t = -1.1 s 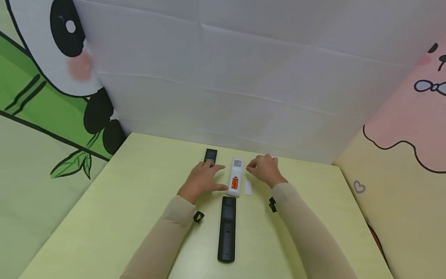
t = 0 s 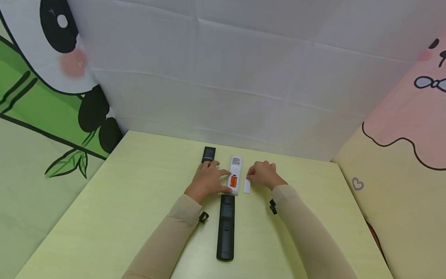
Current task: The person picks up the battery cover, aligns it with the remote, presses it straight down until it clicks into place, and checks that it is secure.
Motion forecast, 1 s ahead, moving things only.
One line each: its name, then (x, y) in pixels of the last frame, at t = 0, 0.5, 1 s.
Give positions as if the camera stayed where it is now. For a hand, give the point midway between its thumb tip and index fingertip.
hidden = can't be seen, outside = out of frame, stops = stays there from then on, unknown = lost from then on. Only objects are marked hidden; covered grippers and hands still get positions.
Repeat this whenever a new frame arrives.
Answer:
white battery cover: (247, 186) (246, 182) (239, 178)
right hand: (241, 178) (240, 174) (235, 170)

